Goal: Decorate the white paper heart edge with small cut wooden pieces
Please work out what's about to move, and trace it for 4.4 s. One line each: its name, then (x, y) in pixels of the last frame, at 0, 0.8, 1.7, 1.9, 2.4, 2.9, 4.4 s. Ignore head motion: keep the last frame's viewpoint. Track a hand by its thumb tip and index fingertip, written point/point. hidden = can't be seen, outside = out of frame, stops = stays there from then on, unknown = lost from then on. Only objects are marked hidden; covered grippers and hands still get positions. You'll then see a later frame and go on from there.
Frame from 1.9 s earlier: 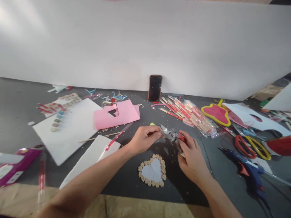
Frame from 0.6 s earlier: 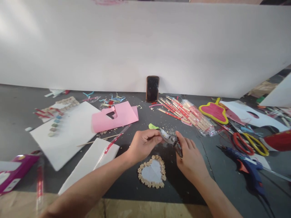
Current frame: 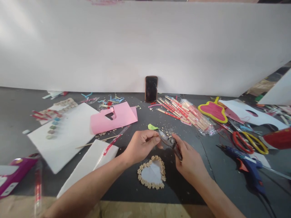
thin wooden stick: (152, 139) (153, 140) (153, 139) (153, 139) (153, 139) (152, 140) (129, 134)
left hand: (160, 137)/(163, 146) (162, 139)/(164, 145) (160, 138)/(163, 145) (161, 139)/(162, 147) (161, 139)/(162, 147) (160, 139)/(163, 145) (154, 131)/(156, 131)
right hand: (178, 153)/(172, 135) (179, 152)/(174, 132) (176, 152)/(173, 133) (176, 152)/(173, 132) (178, 155)/(172, 136) (174, 155)/(169, 140) (145, 108)/(145, 105)

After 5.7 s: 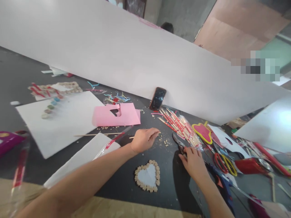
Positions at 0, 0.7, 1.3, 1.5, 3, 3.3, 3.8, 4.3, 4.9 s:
pruning shears with red and cream handles: (181, 147) (191, 144) (177, 148) (177, 147) (178, 151) (178, 151) (178, 154) stops
thin wooden stick: (145, 136) (154, 137) (158, 136) (158, 136) (159, 144) stops
left hand: (157, 134)/(159, 133) (160, 136)/(162, 136) (164, 135)/(163, 137) (164, 135)/(163, 138) (165, 144)/(165, 147) (165, 146)/(166, 153) (167, 146)/(167, 152) (166, 146)/(166, 152) (166, 147)/(166, 149)
right hand: (182, 153)/(182, 151) (184, 151)/(184, 148) (179, 161)/(172, 152) (179, 162)/(172, 152) (177, 162)/(175, 146) (176, 163)/(174, 145) (177, 163)/(173, 150) (176, 164)/(173, 145) (175, 163)/(171, 149)

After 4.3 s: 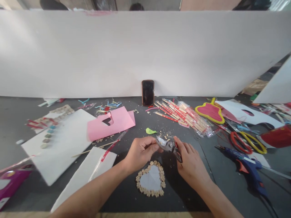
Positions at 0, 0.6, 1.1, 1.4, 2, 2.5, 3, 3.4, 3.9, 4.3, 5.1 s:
pruning shears with red and cream handles: (173, 148) (172, 147) (172, 147) (172, 149) (182, 138) (193, 140) (194, 150) (194, 150) (195, 149) (196, 149) (197, 160)
thin wooden stick: (151, 145) (150, 144) (150, 145) (150, 145) (149, 139) (149, 136) (148, 134) (148, 134) (149, 134) (150, 136) (153, 136)
left hand: (159, 144)/(161, 150) (159, 144)/(161, 147) (158, 144)/(162, 150) (158, 145)/(161, 150) (156, 137)/(157, 140) (154, 135)/(155, 138) (150, 133)/(153, 134) (150, 133)/(153, 134) (150, 132)/(154, 132) (152, 135)/(155, 135) (155, 137)/(159, 136)
right hand: (181, 157)/(174, 138) (180, 156)/(173, 143) (179, 158)/(173, 138) (178, 157)/(172, 141) (182, 143)/(185, 135) (194, 141)/(200, 135) (179, 119)/(180, 116) (177, 121)/(177, 116) (173, 135)/(168, 135) (197, 145)/(199, 146) (198, 170)/(192, 153)

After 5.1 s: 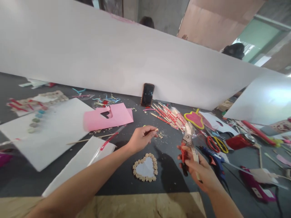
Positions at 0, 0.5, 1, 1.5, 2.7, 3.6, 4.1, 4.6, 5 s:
pruning shears with red and cream handles: (187, 147) (172, 141) (177, 145) (185, 147) (185, 153) (184, 159) (187, 166) (188, 168) (185, 168)
thin wooden stick: (150, 132) (149, 132) (150, 136) (151, 135) (154, 142) (151, 140) (151, 144) (151, 146) (152, 149)
left hand: (155, 131)/(157, 131) (158, 130)/(158, 134) (163, 136)/(161, 141) (166, 136)/(163, 143) (119, 92)/(118, 87) (164, 146)/(164, 153) (168, 152)/(168, 157) (167, 152)/(165, 157) (171, 159)/(168, 162)
right hand: (185, 158)/(181, 146) (179, 159)/(170, 145) (179, 161)/(171, 149) (176, 156)/(177, 140) (179, 157)/(178, 144) (178, 161)/(172, 141) (178, 166)/(172, 145) (180, 168)/(174, 146) (180, 172)/(173, 148)

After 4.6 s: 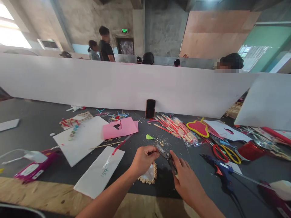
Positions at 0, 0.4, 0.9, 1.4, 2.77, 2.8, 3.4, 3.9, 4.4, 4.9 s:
pruning shears with red and cream handles: (169, 159) (167, 160) (168, 156) (167, 157) (167, 155) (166, 155) (181, 151) (180, 149) hidden hidden
thin wooden stick: (152, 153) (151, 155) (152, 152) (151, 153) (153, 150) (154, 150) (146, 142) (136, 139) (139, 141) (142, 144)
left hand: (159, 153)/(159, 158) (160, 156)/(160, 162) (157, 150)/(158, 156) (160, 151)/(159, 159) (161, 148)/(160, 156) (161, 148)/(160, 155) (153, 139)/(153, 145) (143, 130)/(143, 137) (139, 129)/(138, 136) (149, 133)/(149, 139)
right hand: (176, 172)/(170, 151) (177, 176)/(169, 152) (174, 170)/(170, 151) (176, 175)/(169, 151) (171, 170)/(168, 151) (171, 169)/(168, 151) (185, 159)/(186, 149) (172, 118)/(173, 115) (167, 116)/(168, 114) (168, 115)/(167, 118)

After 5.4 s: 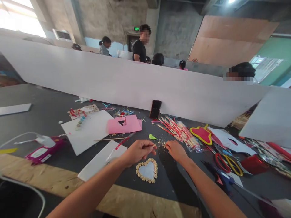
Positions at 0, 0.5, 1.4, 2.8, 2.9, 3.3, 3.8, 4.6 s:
pruning shears with red and cream handles: hidden (185, 160) (183, 159) (175, 167) (175, 167) (173, 164) (175, 165) (175, 162)
thin wooden stick: (148, 146) (147, 151) (152, 152) (153, 156) (155, 157) (153, 155) (155, 155) (156, 153)
left hand: (155, 146)/(157, 149) (155, 151)/(156, 154) (158, 152)/(159, 155) (161, 155)/(160, 164) (162, 156)/(162, 165) (161, 155)/(161, 161) (163, 155)/(164, 163) (162, 153)/(162, 160)
right hand: (164, 147)/(164, 143) (188, 160)/(186, 161) (182, 171)/(180, 162) (180, 182)/(178, 162) (176, 178)/(176, 161) (175, 174)/(174, 167) (177, 175)/(175, 157) (176, 172)/(175, 158)

